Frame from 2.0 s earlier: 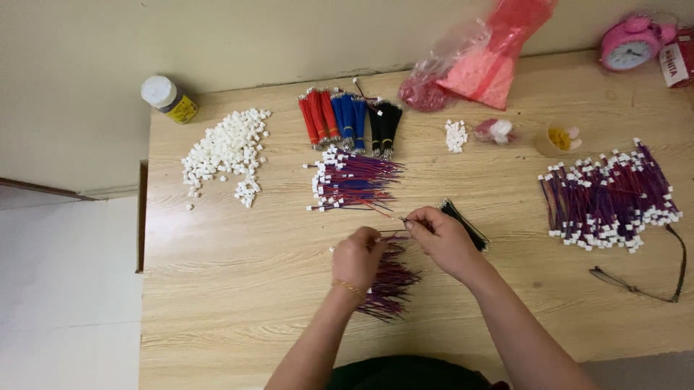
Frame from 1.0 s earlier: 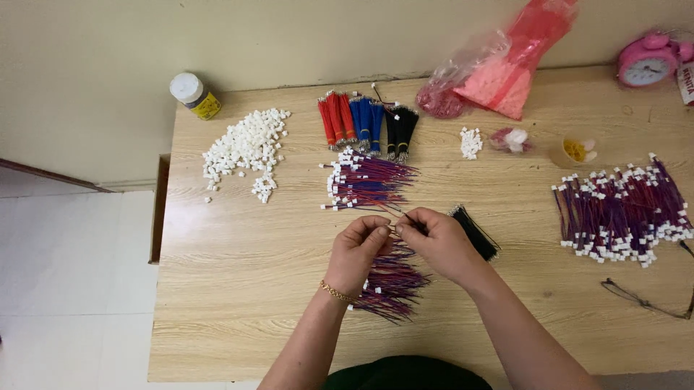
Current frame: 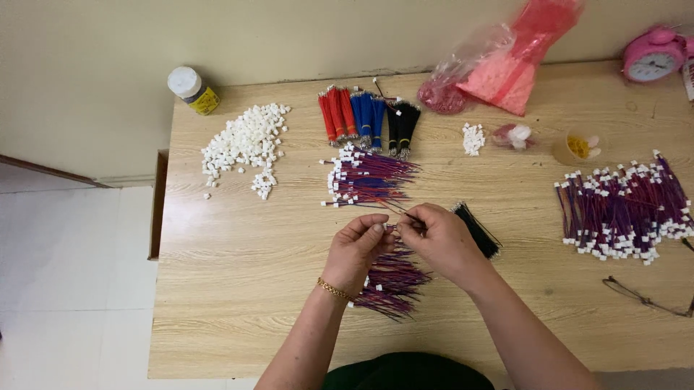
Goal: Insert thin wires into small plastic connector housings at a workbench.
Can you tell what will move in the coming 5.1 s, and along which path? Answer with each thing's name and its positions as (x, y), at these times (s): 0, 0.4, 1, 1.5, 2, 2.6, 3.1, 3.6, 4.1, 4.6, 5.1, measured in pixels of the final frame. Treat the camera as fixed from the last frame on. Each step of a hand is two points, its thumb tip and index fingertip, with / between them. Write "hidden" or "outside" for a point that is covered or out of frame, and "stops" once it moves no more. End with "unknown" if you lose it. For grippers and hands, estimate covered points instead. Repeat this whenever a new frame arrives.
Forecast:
small bunch of black wires: (413, 221) (413, 220) (409, 223) (405, 226) (426, 201) (408, 214) (398, 212) (401, 225) stops
white connector with red and blue wires: (350, 205) (350, 205) (350, 205) (350, 205) (350, 196) (349, 187) (360, 204) (383, 223) stops
left hand: (380, 227)/(385, 220) (380, 227)/(385, 220) (379, 232)/(383, 226) (385, 237)/(388, 231) (350, 213)/(344, 207) (338, 190)/(334, 184) (355, 214)/(352, 202) (379, 226)/(380, 224) (373, 224)/(376, 219) stops
right hand: (400, 229)/(403, 227) (399, 227)/(403, 225) (395, 234)/(398, 231) (391, 231)/(394, 231) (421, 200)/(422, 200) (406, 219)/(401, 219) (392, 216)/(390, 212) (388, 229)/(385, 224) (390, 227)/(388, 223) stops

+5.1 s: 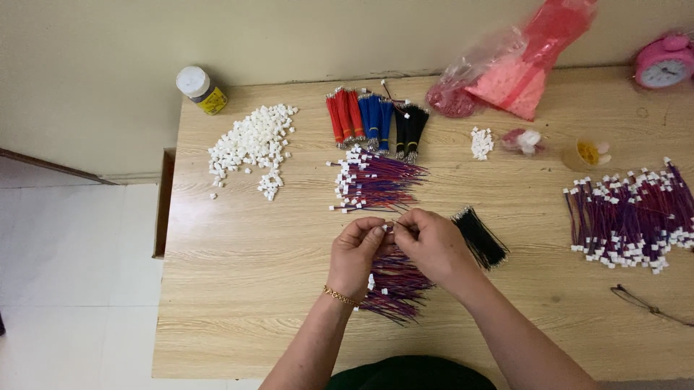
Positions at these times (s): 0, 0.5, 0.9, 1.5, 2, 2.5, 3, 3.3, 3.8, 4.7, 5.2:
small bunch of black wires: (408, 229) (397, 237) (399, 230) (408, 225) (413, 219) (407, 213) (408, 223) stops
white connector with red and blue wires: hidden hidden hidden hidden (356, 189) (381, 211) (386, 220) (388, 221) (390, 221) (393, 225) (394, 229)
left hand: (380, 228)/(384, 222) (376, 234)/(379, 227) (339, 202)/(333, 193) (349, 193)/(344, 180) (345, 191)/(344, 187) (378, 218)/(374, 203) (379, 223)/(382, 213) (381, 224)/(384, 214) (382, 222)/(385, 213) (386, 226)/(389, 217) (393, 231)/(395, 223)
right hand: (396, 229)/(399, 228) (388, 241)/(390, 237) (397, 239)/(394, 235) (403, 228)/(399, 225) (407, 222)/(405, 220) (399, 213)/(398, 212) (396, 222)/(399, 222) (400, 221)/(401, 221) (397, 227)/(395, 228) (402, 227)/(404, 226) (399, 227)/(402, 226)

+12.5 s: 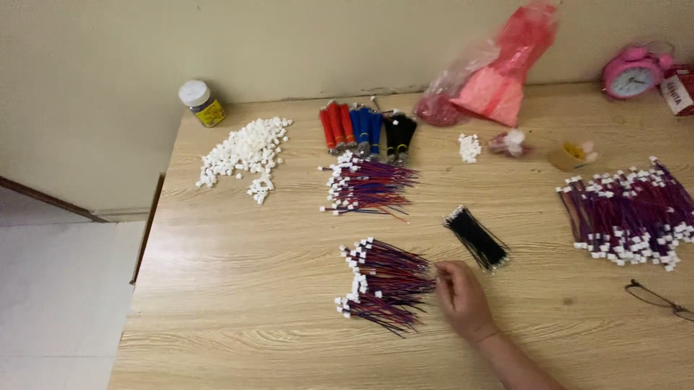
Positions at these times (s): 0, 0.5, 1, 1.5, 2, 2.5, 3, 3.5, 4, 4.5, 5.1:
thicker bunch of black wires: hidden hidden (454, 233) (459, 201) (405, 250) (408, 268) (398, 270) (399, 273) (401, 277) (380, 277) (381, 268)
white connector with red and blue wires: (347, 210) (347, 210) (319, 227) (321, 232) (382, 268) (380, 274) (369, 272) (369, 274) (375, 277) (364, 274) (362, 272)
right hand: (440, 278)/(437, 263) (463, 268)/(463, 262) (451, 232)/(459, 230) (458, 209)/(453, 200) (395, 250)/(391, 247) (389, 277)/(390, 272) (378, 276)/(381, 274) (383, 279)/(387, 281) (388, 281)/(390, 282) (370, 280)/(374, 275) (376, 270)/(377, 271)

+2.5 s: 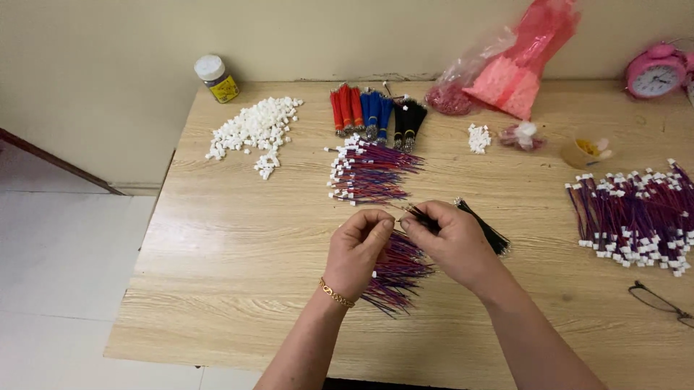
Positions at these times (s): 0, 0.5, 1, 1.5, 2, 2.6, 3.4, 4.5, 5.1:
thicker bunch of black wires: (424, 219) (414, 215) (414, 219) (416, 223) (396, 228) (396, 224) (407, 209) (412, 222) (410, 222)
white connector with red and blue wires: (396, 224) (385, 221) (386, 223) (391, 227) (379, 228) (377, 229) hidden hidden hidden
white connector with red and blue wires: hidden hidden hidden hidden hidden hidden (351, 196) (386, 226) (384, 229)
left hand: (389, 225)/(392, 224) (374, 217)/(379, 206) (373, 221)/(382, 212) (379, 225)/(385, 217) (375, 229)/(381, 225) (372, 230)/(374, 227) (337, 205)/(337, 197) (377, 227)/(381, 217) (372, 228)/(379, 220)
right hand: (404, 225)/(406, 222) (395, 219)/(397, 219) (399, 223)/(402, 226) (403, 226)/(405, 228) (385, 228)/(389, 226) (392, 223)/(392, 227) (404, 210)/(396, 206) (396, 225)/(399, 222) (393, 226)/(396, 223)

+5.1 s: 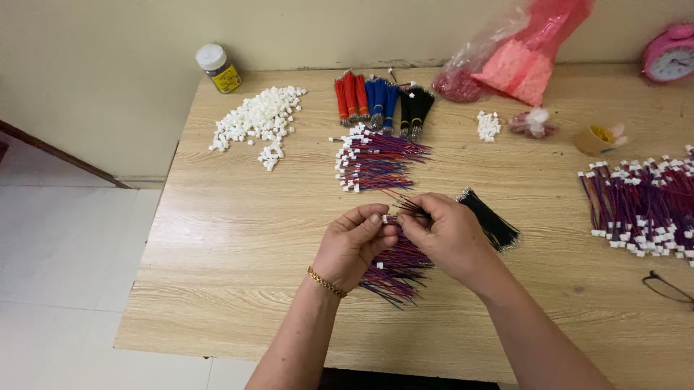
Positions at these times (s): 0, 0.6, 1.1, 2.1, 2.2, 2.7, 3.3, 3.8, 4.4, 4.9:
white connector with red and blue wires: hidden hidden hidden (362, 176) (360, 176) (384, 212) (393, 220) stops
left hand: (378, 218)/(386, 211) (381, 220)/(388, 214) (374, 226)/(375, 220) (349, 184)/(344, 174) (348, 181)/(341, 171) (385, 219)/(380, 207) (392, 226)/(393, 211) (380, 227)/(385, 212) (385, 230)/(388, 217) (382, 229)/(386, 218)
right hand: (400, 216)/(404, 213) (396, 220)/(398, 220) (414, 198)/(412, 205) (413, 206)/(409, 202) (409, 205)/(407, 202) (399, 215)/(402, 214) (401, 222)/(405, 219) (403, 225)/(407, 222) (401, 228)/(405, 225) (402, 230)/(404, 227)

